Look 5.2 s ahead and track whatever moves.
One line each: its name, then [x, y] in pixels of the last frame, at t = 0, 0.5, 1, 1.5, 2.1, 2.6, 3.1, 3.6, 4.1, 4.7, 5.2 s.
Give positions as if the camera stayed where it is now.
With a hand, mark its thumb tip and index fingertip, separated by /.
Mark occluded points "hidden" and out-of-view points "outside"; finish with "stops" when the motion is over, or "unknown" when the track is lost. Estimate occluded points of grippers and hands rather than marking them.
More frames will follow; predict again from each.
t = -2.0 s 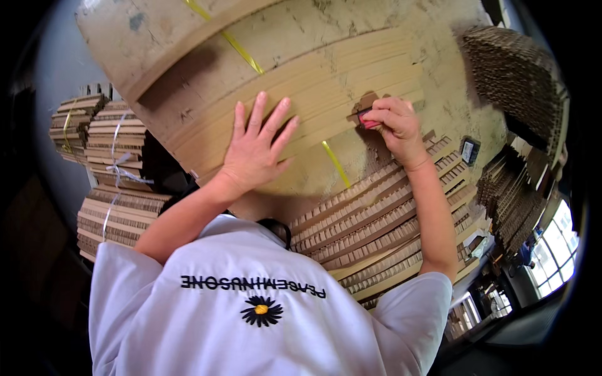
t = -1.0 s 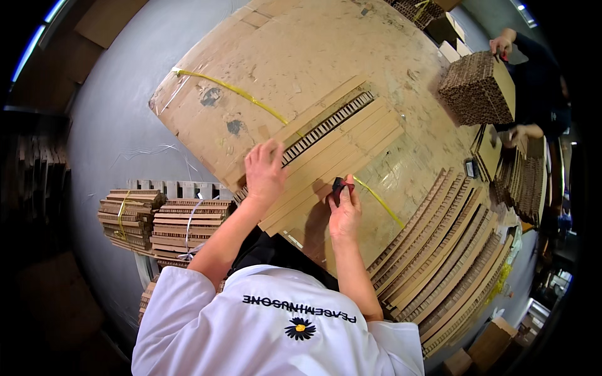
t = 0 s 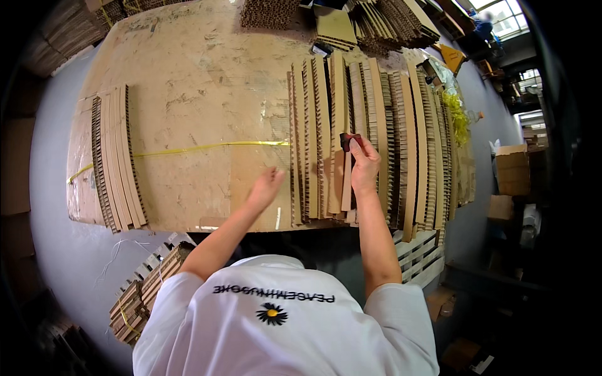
red and black hand stamp: [349, 142] [253, 157] [295, 140] [274, 146] [278, 154] [291, 142] [289, 145] [284, 146] [293, 140] [292, 138] [285, 138]
honeycomb cardboard strip: hidden hidden [206, 123] [217, 133] [211, 137] [195, 134] [193, 138] [194, 146] stops
honeycomb cardboard strip: hidden hidden hidden hidden hidden hidden hidden [254, 147] [249, 141] [241, 142] [234, 143]
honeycomb cardboard strip: hidden hidden hidden hidden hidden hidden hidden [268, 141] [268, 141] [271, 140] [250, 146]
left hand: [281, 171]/[275, 168] [244, 162]/[239, 160] [220, 174]/[202, 154] [223, 169]/[206, 154] [208, 173]/[194, 163] [197, 177]/[188, 161] [197, 178]/[189, 168] [245, 184]/[236, 182] [247, 185]/[242, 174] [285, 178]/[273, 173] [252, 192]/[247, 182]
right hand: [350, 142]/[348, 135] [259, 152]/[254, 148] [294, 137]/[291, 133] [273, 145]/[275, 144] [275, 151]/[276, 149] [291, 139]/[289, 137] [291, 142]/[289, 140] [287, 141]/[283, 139] [299, 134]/[294, 134] [297, 134]/[294, 134] [290, 131]/[286, 131]

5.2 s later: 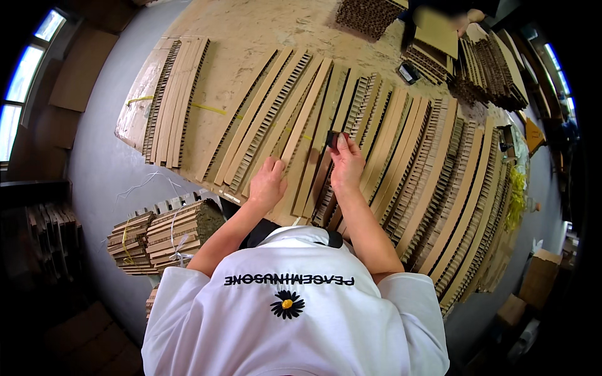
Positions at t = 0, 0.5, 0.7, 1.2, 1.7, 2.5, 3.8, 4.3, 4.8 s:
red and black hand stamp: [335, 140] [314, 136] [339, 133] [348, 135] [323, 127] [322, 136] [320, 129] [336, 133] [373, 136]
honeycomb cardboard strip: [297, 134] [294, 134] [293, 133] [292, 132] [282, 127] stops
honeycomb cardboard strip: [315, 141] [315, 141] [312, 140] [303, 136] [307, 137] [288, 130] stops
honeycomb cardboard strip: hidden hidden hidden [323, 147] [321, 144] [296, 133] stops
honeycomb cardboard strip: hidden hidden hidden hidden hidden [294, 133] [294, 133] [313, 134] [304, 137]
honeycomb cardboard strip: hidden hidden hidden hidden hidden hidden [341, 143] [341, 143] [349, 157]
left hand: [284, 179]/[283, 168] [283, 172]/[282, 166] [313, 191]/[315, 182] [290, 177]/[293, 168] [300, 182]/[298, 169] [257, 152]/[254, 144] [259, 123]/[252, 115] [301, 170]/[306, 150] [345, 192]/[339, 168]
right hand: [342, 136]/[339, 134] [317, 132]/[316, 130] [343, 129]/[340, 129] [353, 132]/[351, 131] [327, 122]/[324, 123] [325, 131]/[324, 133] [324, 124]/[323, 124] [340, 129]/[339, 129] [376, 134]/[375, 134]

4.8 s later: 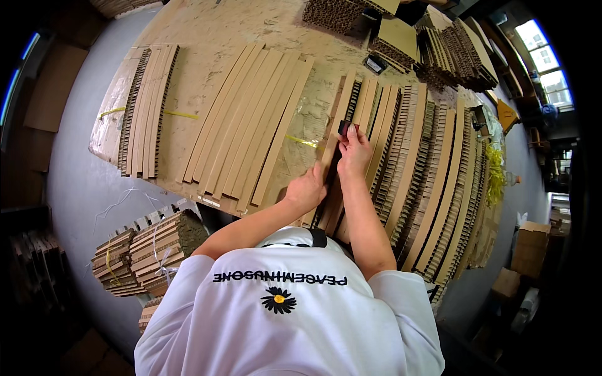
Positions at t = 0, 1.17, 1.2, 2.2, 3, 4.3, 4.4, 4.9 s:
red and black hand stamp: [347, 129] [334, 127] [330, 126] [309, 85] [228, 84] [229, 86] [229, 86] [240, 81]
honeycomb cardboard strip: [326, 149] [292, 137] stops
honeycomb cardboard strip: [334, 152] [311, 150] [311, 149] [288, 134] stops
left hand: [325, 187]/[317, 164] [308, 187]/[298, 175] [307, 186]/[296, 175] [211, 131]/[198, 122] [226, 132]/[213, 119] [225, 131]/[222, 118] stops
right hand: [350, 126]/[349, 127] [339, 124]/[338, 125] [336, 123]/[334, 125] [311, 82]/[308, 81] [231, 87]/[225, 83] [234, 88]/[224, 85] [235, 87]/[225, 85] [246, 83]/[236, 80]

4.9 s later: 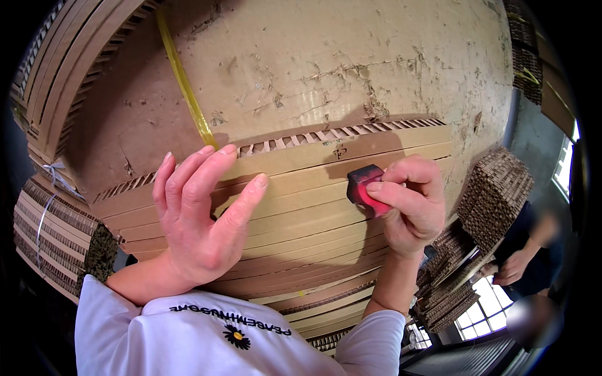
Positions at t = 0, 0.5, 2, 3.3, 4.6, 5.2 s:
red and black hand stamp: [369, 189] [359, 181] [368, 207] [400, 222] [364, 206] [366, 224]
left hand: [234, 202]/[257, 178] [240, 203]/[259, 180] [231, 198]/[258, 179] [229, 194]/[254, 176] [228, 191]/[255, 173] [225, 189]/[246, 168]
right hand: [365, 196]/[370, 187] [355, 194]/[358, 178] [368, 211]/[368, 206] [392, 216]/[397, 213] [363, 211]/[362, 203] [365, 230]/[366, 223]

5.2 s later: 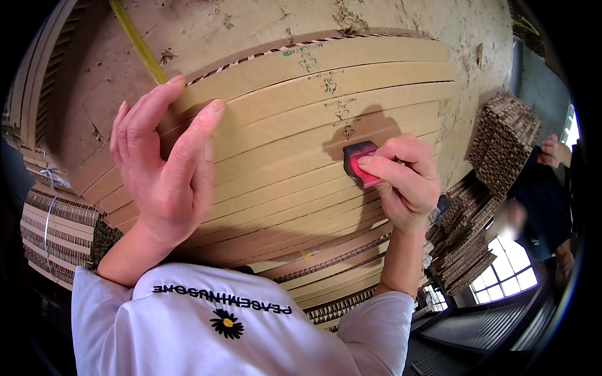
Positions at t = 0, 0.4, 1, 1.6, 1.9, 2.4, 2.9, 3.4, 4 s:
red and black hand stamp: [363, 164] [358, 160] [357, 157] [376, 173] [374, 172] [371, 171] [405, 181] [373, 184] [371, 180]
right hand: [364, 172]/[362, 161] [361, 165]/[358, 156] [361, 163]/[356, 154] [372, 179]/[374, 173] [372, 178]/[372, 171] [373, 176]/[370, 168] [406, 178]/[408, 176] [371, 191]/[372, 181] [374, 182]/[372, 177]

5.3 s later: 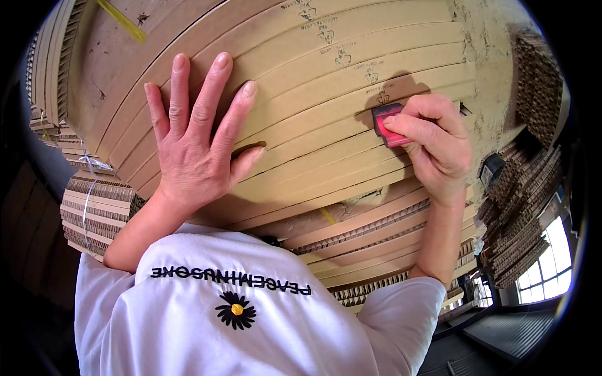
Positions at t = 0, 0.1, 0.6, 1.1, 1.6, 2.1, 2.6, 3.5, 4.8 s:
red and black hand stamp: [391, 124] [390, 125] [390, 123] [411, 147] [398, 143] [398, 141] [409, 145] [397, 158] [386, 176]
left hand: [257, 141]/[245, 83] [256, 141]/[246, 83] [256, 140]/[243, 80] [253, 139]/[243, 80] [255, 140]/[243, 84] [260, 141]/[244, 83] [256, 138]/[244, 79] [256, 138]/[242, 79] [269, 206]/[285, 193]
right hand: [396, 132]/[390, 120] [396, 131]/[390, 119] [402, 127]/[390, 120] [416, 156]/[414, 146] [404, 152]/[399, 142] [405, 148]/[397, 139] [425, 148]/[421, 141] [401, 168]/[397, 158] [385, 181]/[385, 178]

